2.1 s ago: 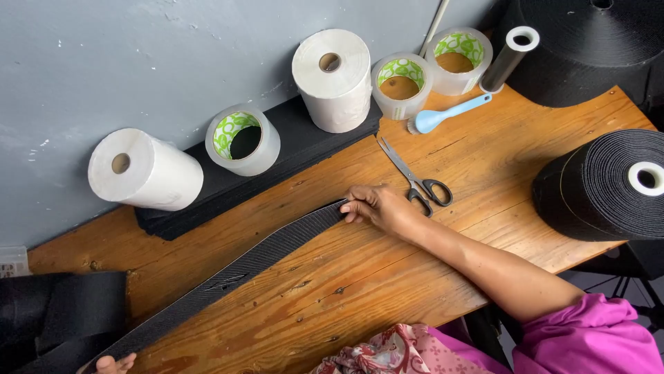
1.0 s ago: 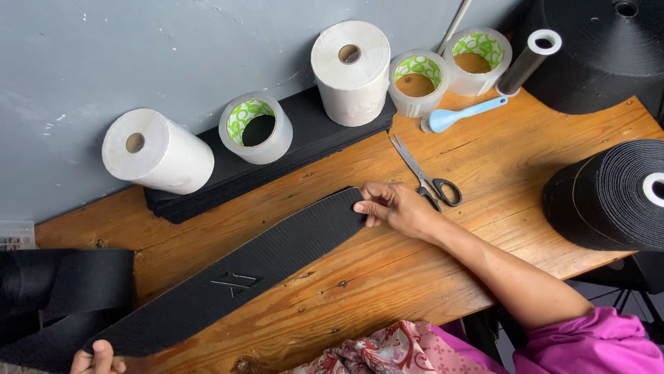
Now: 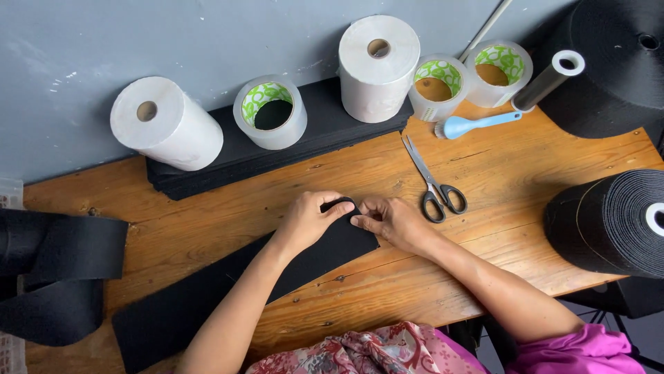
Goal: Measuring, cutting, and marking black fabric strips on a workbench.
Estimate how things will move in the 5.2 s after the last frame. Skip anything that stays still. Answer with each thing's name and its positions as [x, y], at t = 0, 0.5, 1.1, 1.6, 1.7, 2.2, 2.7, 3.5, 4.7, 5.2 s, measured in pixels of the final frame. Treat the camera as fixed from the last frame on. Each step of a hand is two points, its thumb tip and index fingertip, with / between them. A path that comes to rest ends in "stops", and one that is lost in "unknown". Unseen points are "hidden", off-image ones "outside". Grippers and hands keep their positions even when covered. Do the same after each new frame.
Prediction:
black fabric strip with cut-out logo: [245, 278] [239, 276] [238, 275] [238, 272] [237, 272] [229, 275] [227, 278] [225, 281] [227, 272] [231, 265]
left hand: [353, 199]/[349, 192] [350, 197]/[347, 192] [340, 190]/[338, 189] [346, 195]/[323, 205] [345, 196]/[320, 205] [336, 189]/[313, 200] [335, 191]/[313, 201] [329, 189]/[312, 200] [326, 189]/[319, 193] [326, 189]/[316, 195]
right hand: [356, 221]/[367, 224] [356, 220]/[365, 223] [364, 224]/[365, 225] [363, 219]/[364, 221] [363, 217]/[364, 220] [363, 212]/[367, 223] [363, 215]/[368, 224] [362, 220]/[363, 224] [424, 205]/[434, 195] [450, 221]/[467, 209]

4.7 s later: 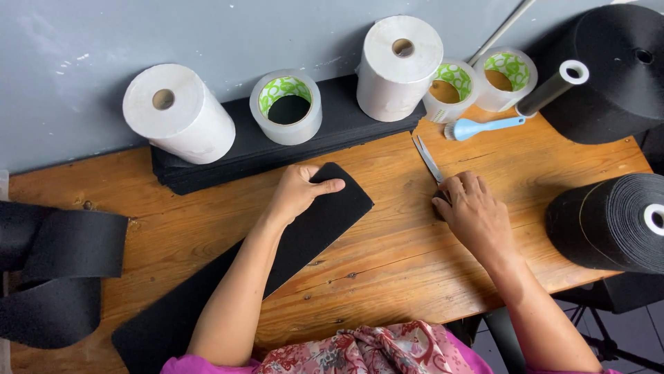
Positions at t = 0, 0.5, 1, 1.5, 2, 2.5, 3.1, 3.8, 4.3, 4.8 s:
black fabric strip with cut-out logo: [241, 265] [244, 259] [238, 270] [230, 278] [232, 279] [236, 276] stops
black-handled scissors: [440, 181] [445, 192] [414, 228] [388, 242] [381, 238] [380, 235] [380, 231] [377, 236] stops
left hand: [341, 183]/[333, 188] [340, 184]/[329, 189] [344, 177]/[292, 179] [347, 182]/[298, 192] [347, 184]/[315, 198] [349, 186]/[325, 193] [350, 185]/[310, 199] stops
right hand: [435, 201]/[444, 192] [459, 217]/[475, 206] [413, 259]/[402, 253] [381, 286]/[372, 272] [376, 282]/[369, 271] [378, 279]/[369, 269] [370, 272]/[366, 264] stops

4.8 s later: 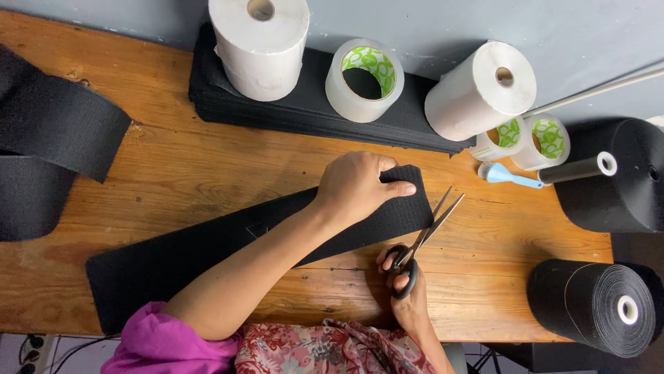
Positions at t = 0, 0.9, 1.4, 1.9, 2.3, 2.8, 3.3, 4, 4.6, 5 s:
black fabric strip with cut-out logo: [259, 236] [257, 235] [257, 235] [256, 234] [258, 234] [262, 238] [305, 229] [389, 200] [398, 192] [388, 198]
black-handled scissors: [415, 246] [412, 245] [412, 243] [448, 236] [446, 217] [450, 224] [455, 232] stops
left hand: [415, 188]/[370, 185] [412, 187]/[371, 186] [409, 185]/[368, 185] [409, 183]/[376, 186] [407, 186]/[381, 190] [410, 192]/[375, 195] [384, 194]/[358, 193] [284, 217]/[271, 193] [271, 180]/[257, 187] [266, 180]/[218, 186]
right hand: [405, 281]/[384, 268] [402, 276]/[384, 272] [403, 272]/[388, 275] [445, 265]/[455, 265] [453, 242]/[471, 236] [408, 182]/[410, 175] [441, 169]/[446, 170] [552, 169]/[557, 168] [535, 174]/[537, 183] [507, 179]/[509, 191]

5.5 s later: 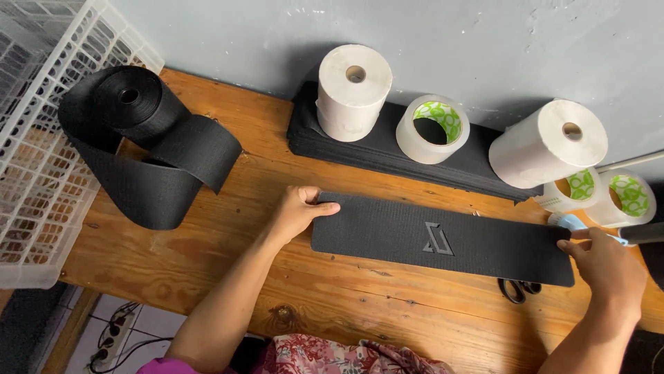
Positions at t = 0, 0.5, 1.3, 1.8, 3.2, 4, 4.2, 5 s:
black fabric strip with cut-out logo: [437, 239] [448, 257] [470, 228] [529, 212] [348, 256] [346, 253] [348, 253] [348, 258]
left hand: [338, 208]/[323, 213] [346, 216]/[339, 218] [355, 279]/[376, 200] [455, 283]/[447, 276] [414, 206]/[389, 210] [411, 208]/[392, 212] [415, 207]/[399, 213] [420, 210]/[395, 215]
right hand: [562, 239]/[576, 237] [399, 224]/[400, 199] [442, 195]/[443, 187] outside [410, 232]/[410, 231] [449, 208]/[437, 221] [448, 207]/[437, 223] [456, 210]/[439, 216]

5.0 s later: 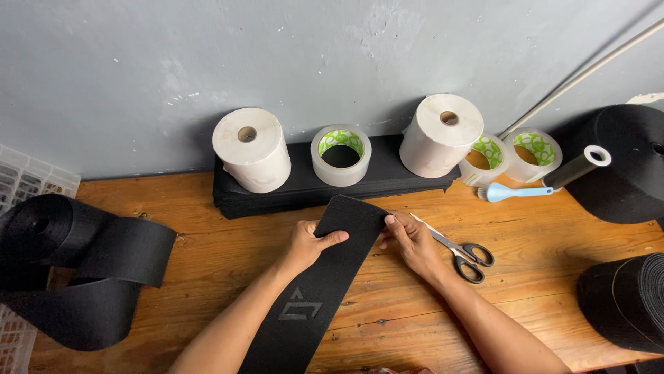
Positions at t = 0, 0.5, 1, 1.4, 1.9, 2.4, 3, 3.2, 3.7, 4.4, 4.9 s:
black-handled scissors: [455, 249] [455, 249] [455, 249] [455, 249] [455, 249] [455, 249] [455, 249] [455, 249] [455, 249] [444, 238] [463, 248]
left hand: [352, 230]/[331, 244] [356, 229]/[332, 245] [349, 240]/[345, 214] [349, 243]/[340, 206] [351, 231]/[332, 247] [350, 231]/[341, 241] [350, 232]/[342, 237] [350, 232]/[341, 239] [351, 232]/[344, 233] [354, 233]/[344, 237] [348, 236]/[341, 241]
right hand: [388, 217]/[377, 228] [378, 229]/[376, 235] [377, 228]/[378, 235] [377, 228]/[379, 238] [376, 227]/[376, 237] [382, 216]/[378, 235] [381, 219]/[379, 228] [381, 221]/[381, 233] [380, 221]/[381, 233] [435, 243]/[438, 233] [474, 271]/[488, 259]

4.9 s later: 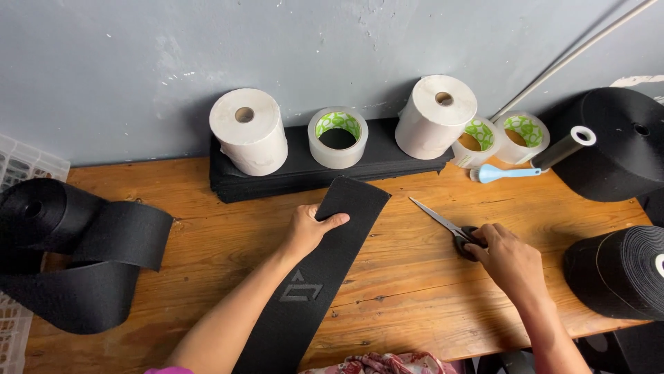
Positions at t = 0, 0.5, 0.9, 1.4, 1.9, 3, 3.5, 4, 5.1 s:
black-handled scissors: [455, 231] [424, 224] [400, 228] [395, 227] [396, 225] [399, 225] [399, 225] [403, 227] [405, 227]
right hand: [467, 251]/[480, 238] [419, 249]/[407, 247] [396, 244]/[387, 248] [393, 245]/[386, 251] [392, 242]/[387, 249] [388, 244]/[390, 249] [389, 246]/[392, 251] [392, 248]/[400, 253] [397, 250]/[407, 258]

